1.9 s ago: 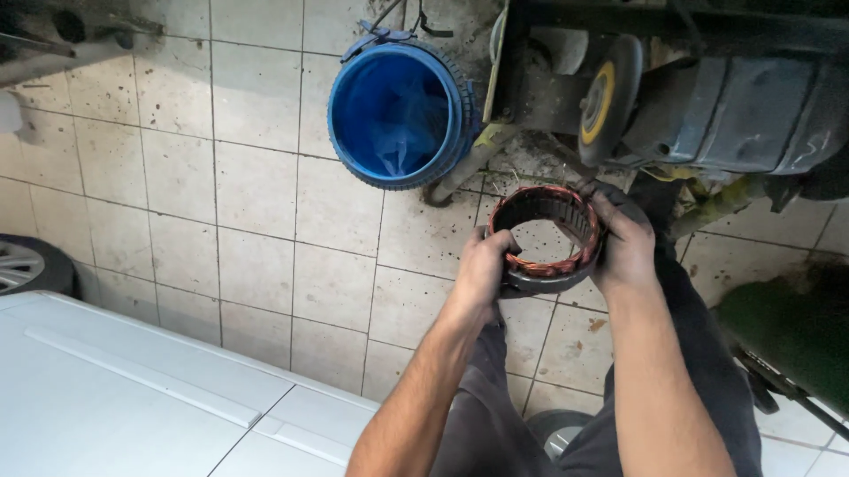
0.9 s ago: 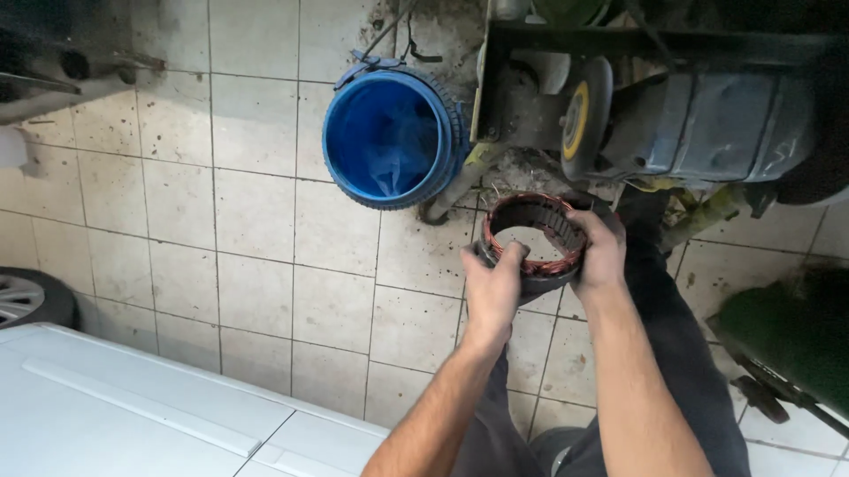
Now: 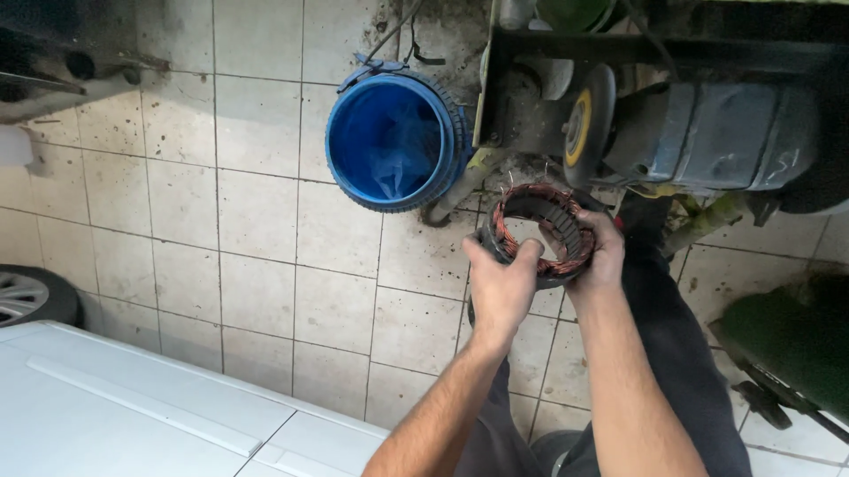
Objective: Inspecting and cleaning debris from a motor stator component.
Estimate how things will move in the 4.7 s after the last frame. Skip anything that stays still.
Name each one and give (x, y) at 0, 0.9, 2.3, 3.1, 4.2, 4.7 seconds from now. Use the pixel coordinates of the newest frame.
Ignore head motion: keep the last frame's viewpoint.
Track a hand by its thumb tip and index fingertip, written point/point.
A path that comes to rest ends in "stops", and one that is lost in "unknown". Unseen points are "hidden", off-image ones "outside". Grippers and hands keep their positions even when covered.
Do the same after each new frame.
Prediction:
copper-wound motor stator ring: (539, 236) (533, 238) (527, 274) (577, 248) (593, 236) (597, 233)
left hand: (533, 244)/(481, 239) (525, 251)/(469, 242) (504, 289)/(477, 264) (543, 240)/(537, 241) (570, 195)/(576, 193) (577, 195)/(581, 192)
right hand: (588, 215)/(563, 204) (584, 218)/(562, 203) (565, 238)/(569, 223) (617, 226)/(602, 217) (607, 223)/(613, 205) (615, 224)/(616, 204)

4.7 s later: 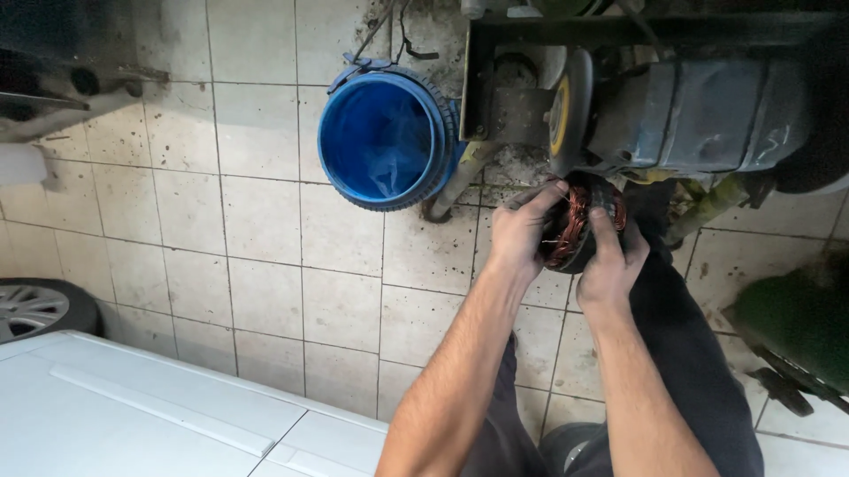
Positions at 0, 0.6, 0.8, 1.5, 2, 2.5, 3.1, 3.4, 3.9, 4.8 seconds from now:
copper-wound motor stator ring: (581, 223) (582, 223) (582, 223) (557, 242) (518, 261) (516, 240) (506, 199) (503, 196) (505, 190) (504, 232)
left hand: (559, 186)/(564, 182) (560, 187)/(565, 185) (562, 188)/(567, 185) (530, 223)/(531, 219) (481, 266)/(494, 262) (471, 202)/(481, 234) (482, 148)/(487, 180) (483, 146)/(490, 175) (484, 141)/(484, 171) (473, 211)/(477, 219)
right hand: (598, 213)/(601, 193) (600, 214)/(600, 195) (602, 213)/(601, 197) (601, 228)/(586, 211) (572, 241)/(558, 235) (577, 227)/(569, 215) (561, 208)/(564, 196) (557, 205)/(559, 188) (556, 206)/(560, 188) (555, 217)/(549, 207)

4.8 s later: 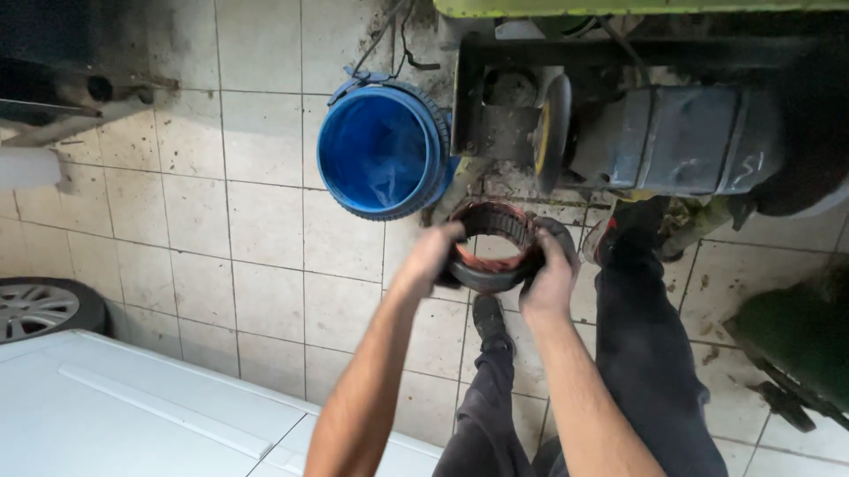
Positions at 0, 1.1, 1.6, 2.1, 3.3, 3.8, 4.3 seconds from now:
copper-wound motor stator ring: (494, 246) (513, 238) (522, 267) (526, 257) (517, 252) stops
left hand: (463, 225)/(468, 233) (499, 253)/(444, 239) (490, 278)/(509, 286) (524, 284)/(520, 271) (531, 288)/(515, 253) stops
right hand: (544, 233)/(538, 222) (588, 224)/(561, 208) (593, 233)/(579, 231) (586, 229)/(551, 212) (565, 237)/(542, 210) stops

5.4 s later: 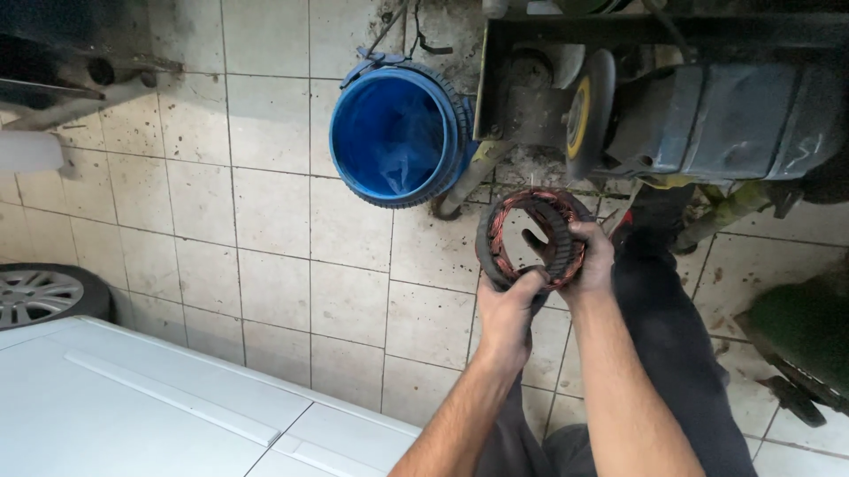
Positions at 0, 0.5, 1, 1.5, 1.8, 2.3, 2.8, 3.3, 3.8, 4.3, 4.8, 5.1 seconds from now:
copper-wound motor stator ring: (535, 240) (565, 259) (569, 238) (565, 238) (565, 240) (569, 242) (573, 244) (577, 244) (576, 244) (571, 242) (563, 251) (540, 247)
left hand: (540, 275)/(533, 256) (552, 287)/(578, 284) (556, 271)/(590, 231) (557, 268)/(591, 228) (557, 269)/(588, 230) (563, 272)/(588, 227) (566, 273)/(595, 233) (569, 274)/(598, 234) (568, 275)/(598, 237) (560, 273)/(601, 250) (546, 275)/(568, 277) (513, 259)/(532, 263)
right hand: (580, 224)/(557, 193) (593, 230)/(607, 210) (616, 215)/(605, 193) (620, 217)/(611, 193) (622, 220)/(612, 199) (631, 225)/(617, 198) (637, 225)/(620, 200) (642, 226)/(626, 202) (641, 228)/(626, 213) (636, 222)/(620, 204) (625, 213)/(611, 208) (601, 215)/(593, 210)

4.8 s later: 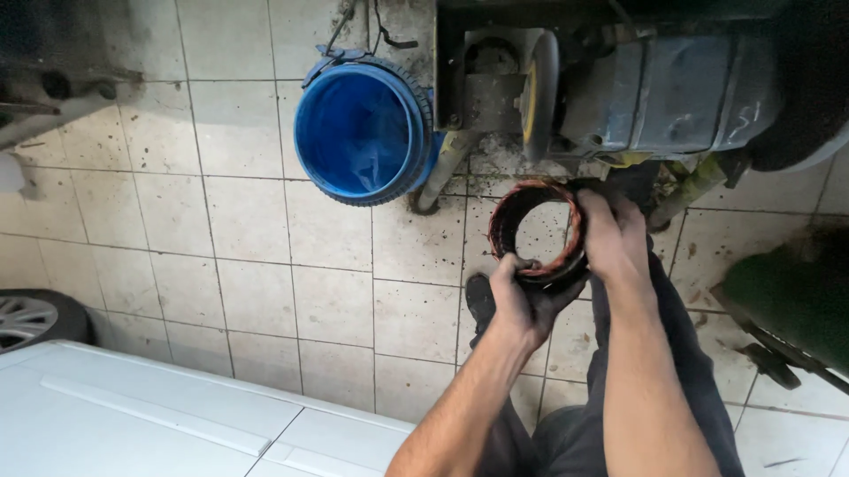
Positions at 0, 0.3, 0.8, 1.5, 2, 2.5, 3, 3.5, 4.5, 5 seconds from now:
copper-wound motor stator ring: (539, 233) (516, 232) (506, 203) (493, 195) (490, 205) (500, 214) (499, 196) (487, 207) (564, 248) (568, 234)
left hand: (523, 259)/(546, 259) (490, 245)/(510, 247) (478, 208)/(498, 226) (464, 192)/(479, 210) (461, 213)/(477, 224) (516, 256)/(485, 223) (518, 240)/(486, 204) (508, 251)/(477, 215) (510, 210)/(507, 178) (524, 187)/(514, 171)
right hand: (596, 191)/(583, 188) (574, 195)/(566, 191) (561, 182)/(543, 175) (547, 176)/(530, 173) (545, 185)/(531, 179) (583, 188)/(536, 169) (581, 175)/(547, 152) (561, 179)/(523, 162) (589, 192)/(595, 181) (588, 176)/(594, 170)

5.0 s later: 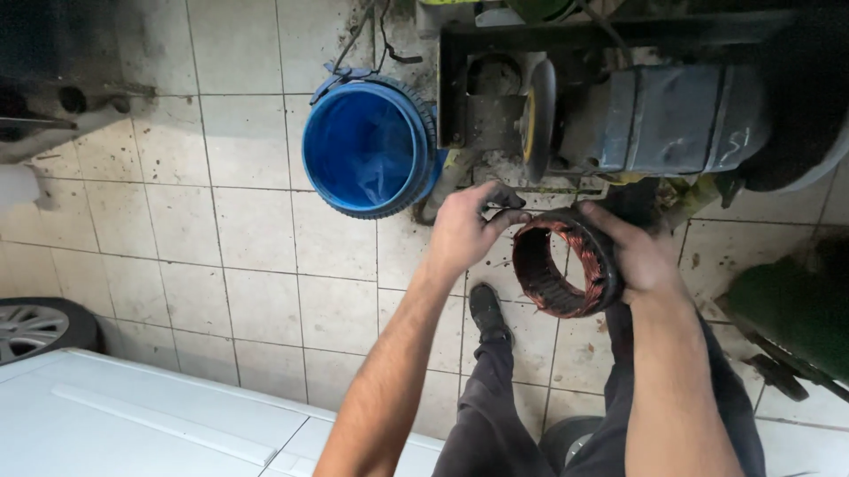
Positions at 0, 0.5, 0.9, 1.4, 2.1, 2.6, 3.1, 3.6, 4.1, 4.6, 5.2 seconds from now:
copper-wound motor stator ring: (566, 262) (566, 248) (561, 246) (572, 246) (571, 246) (582, 243) (548, 274) (542, 295) (516, 269) (521, 241) (533, 253)
left hand: (523, 218)/(512, 202) (546, 221)/(541, 204) (531, 229)/(530, 195) (547, 236)/(534, 195) (555, 234)/(537, 197) (555, 232)/(547, 214) (517, 245)/(493, 222) (498, 270)/(495, 237) (478, 234)/(497, 236) (487, 201)/(505, 209) (489, 217)/(513, 220)
right hand: (585, 208)/(591, 200) (589, 193)/(594, 180) (584, 192)/(590, 179) (597, 191)/(584, 196) (595, 188)/(582, 199) (601, 186)/(592, 201) (569, 212)/(560, 218) (563, 232)/(556, 241) (531, 234)/(525, 221) (531, 215)/(538, 196) (544, 229)/(540, 219)

